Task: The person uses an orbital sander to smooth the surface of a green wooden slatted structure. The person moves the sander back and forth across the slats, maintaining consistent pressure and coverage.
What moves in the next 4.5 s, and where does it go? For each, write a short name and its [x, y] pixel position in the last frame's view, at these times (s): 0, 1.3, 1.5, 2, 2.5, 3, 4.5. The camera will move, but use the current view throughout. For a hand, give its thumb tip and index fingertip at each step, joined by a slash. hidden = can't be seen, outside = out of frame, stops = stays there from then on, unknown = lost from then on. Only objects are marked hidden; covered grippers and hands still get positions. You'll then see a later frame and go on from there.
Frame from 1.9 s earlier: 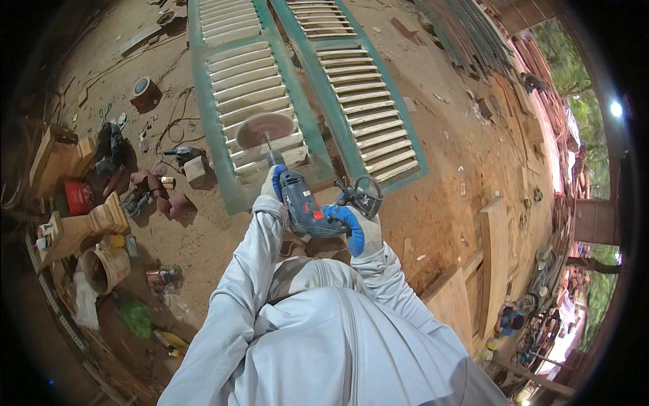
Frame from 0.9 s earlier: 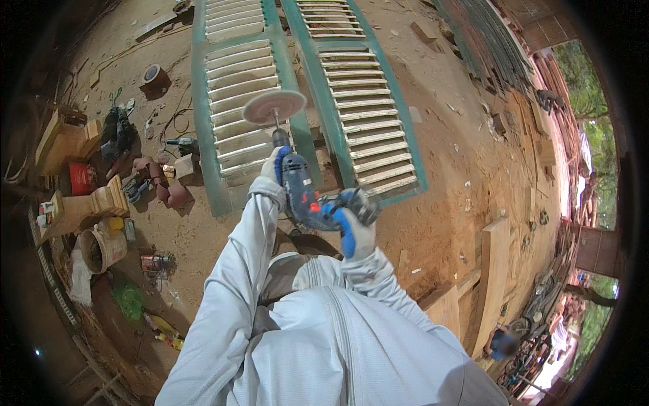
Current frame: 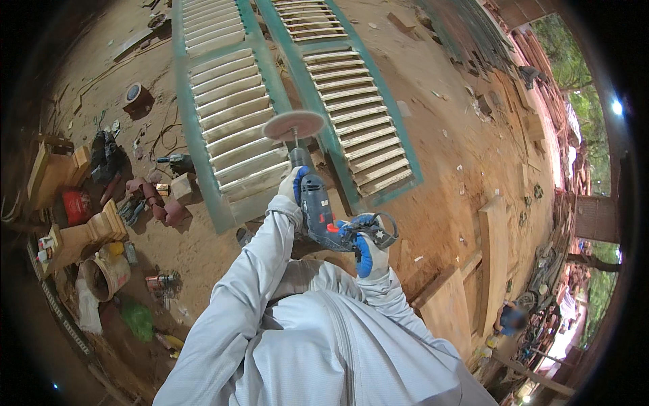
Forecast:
blue power drill with sanding disc: [314, 198] [250, 215] [250, 217] [248, 222] [269, 202] [269, 205] [272, 190]
left hand: [303, 167]/[306, 171] [238, 184]/[243, 189] [238, 188]/[243, 193] [237, 193]/[244, 198] [258, 169]/[265, 176] [254, 175]/[263, 179] [256, 164]/[269, 170]
right hand: [354, 236]/[357, 221] [290, 248]/[290, 230] [295, 253]/[296, 236] [289, 254]/[291, 236] [303, 241]/[307, 230] [311, 234]/[317, 205] [315, 196]/[312, 191]

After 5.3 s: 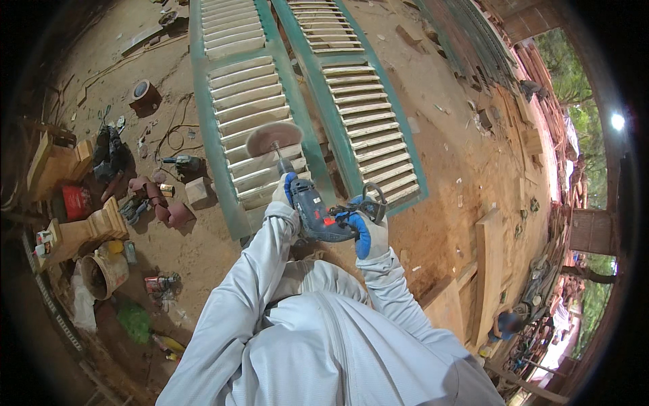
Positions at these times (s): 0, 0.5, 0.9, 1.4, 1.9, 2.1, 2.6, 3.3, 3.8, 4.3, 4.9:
blue power drill with sanding disc: [306, 200] [311, 186] [309, 198] [278, 199] [276, 211] [266, 211] [259, 219] [289, 209] [315, 181] [301, 185] [267, 196]
left hand: [289, 173]/[296, 179] [290, 158]/[300, 164] [293, 170]/[298, 175] [261, 168]/[268, 174] [261, 178]/[268, 186] [251, 178]/[258, 183] [247, 187]/[253, 193] [278, 180]/[284, 185] [295, 154]/[301, 160] [279, 163]/[290, 170] [253, 167]/[263, 174]
right hand: [349, 214]/[354, 203] [359, 212]/[361, 197] [353, 219]/[355, 205] [324, 219]/[324, 205] [320, 241]/[321, 223] [306, 239]/[311, 220] [298, 249]/[302, 233] [328, 235]/[335, 216] [363, 204]/[364, 188] [354, 195]/[352, 181] [317, 211]/[320, 190]

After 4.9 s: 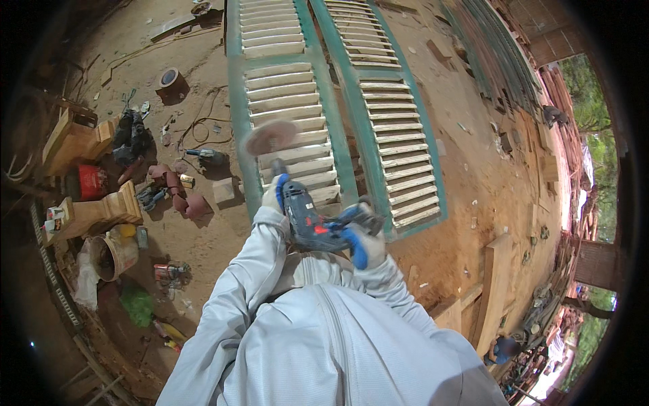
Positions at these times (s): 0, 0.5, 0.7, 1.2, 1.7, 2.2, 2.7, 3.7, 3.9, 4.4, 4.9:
blue power drill with sanding disc: [298, 206] [329, 200] [336, 193] [335, 189] [296, 196] [301, 202] [297, 209] [300, 204] [310, 201] [294, 206] [274, 209]
left hand: [285, 174]/[294, 183] [313, 170]/[321, 182] [318, 163]/[326, 174] [317, 158]/[324, 165] [270, 166]/[281, 173] [283, 174]/[289, 181] [279, 175]/[286, 183] [293, 170]/[296, 179] [304, 168]/[307, 176] [281, 174]/[287, 182] [256, 181]/[262, 186]
right hand: [347, 228]/[351, 208] [371, 222]/[376, 203] [374, 220]/[377, 201] [377, 222]/[384, 203] [332, 228]/[338, 203] [333, 232]/[339, 213] [334, 237]/[337, 223] [324, 240]/[333, 223] [334, 241]/[343, 222] [324, 242]/[330, 227] [312, 239]/[318, 227]

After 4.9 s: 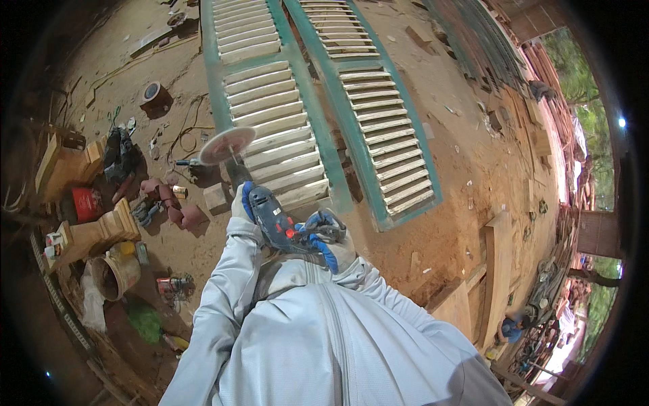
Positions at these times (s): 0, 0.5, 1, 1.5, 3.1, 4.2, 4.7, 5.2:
blue power drill with sanding disc: [267, 209] [302, 205] [328, 181] [314, 184] [330, 174] [295, 185] [289, 188] [315, 168]
left hand: [246, 183]/[253, 188] [283, 178]/[291, 185] [310, 154]/[315, 159] [293, 158]/[301, 167] [311, 144]/[318, 151] [270, 160]/[278, 166] [266, 164]/[276, 170] [298, 140]/[308, 148]
right hand: [306, 235]/[310, 223] [339, 226]/[344, 209] [370, 209]/[374, 191] [353, 201]/[359, 182] [365, 203]/[374, 182] [331, 206]/[336, 186] [325, 208]/[333, 182] [359, 195]/[366, 174]

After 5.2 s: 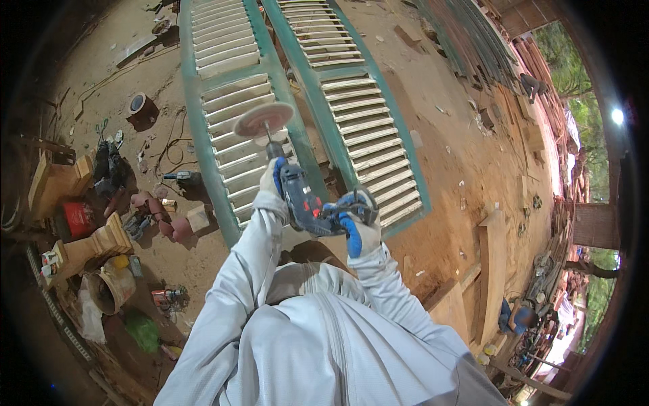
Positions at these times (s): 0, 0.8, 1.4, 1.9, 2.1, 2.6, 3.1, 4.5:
blue power drill with sanding disc: [295, 188] [275, 202] [259, 211] [269, 211] [275, 197] [260, 194] [250, 193] [312, 170]
left hand: [277, 156]/[288, 165] [257, 172]/[262, 177] [241, 181]/[249, 185] [254, 182]/[261, 188] [259, 165]/[265, 172] [244, 164]/[251, 172] [235, 161]/[243, 166] [292, 143]/[301, 151]
right hand: [340, 216]/[347, 194] [315, 235]/[320, 213] [297, 240]/[304, 212] [298, 239]/[303, 215] [301, 230]/[307, 213] [286, 220]/[293, 192] [283, 225]/[292, 196] [352, 194]/[357, 175]

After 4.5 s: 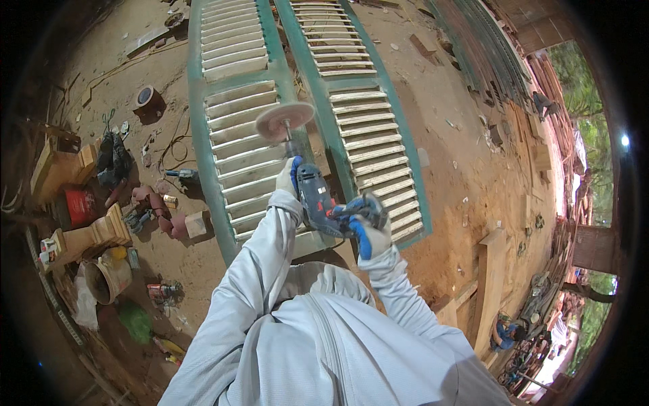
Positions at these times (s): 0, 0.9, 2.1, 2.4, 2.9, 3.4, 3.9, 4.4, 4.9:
blue power drill with sanding disc: [312, 188] [286, 203] [260, 198] [273, 193] [292, 175] [310, 175] [260, 184] [242, 191] [261, 197]
left hand: [294, 157]/[303, 165] [264, 175]/[274, 183] [246, 169]/[255, 174] [257, 165]/[266, 173] [274, 146]/[283, 153] [292, 144]/[301, 151] [242, 154]/[250, 159] [222, 162]/[231, 166] [245, 166]/[255, 171]
right hand: [351, 218]/[357, 199] [317, 227]/[323, 210] [288, 225]/[295, 197] [303, 213]/[310, 190] [327, 200]/[337, 174] [342, 206]/[355, 179] [293, 210]/[298, 180] [277, 218]/[282, 192] [290, 223]/[296, 199]

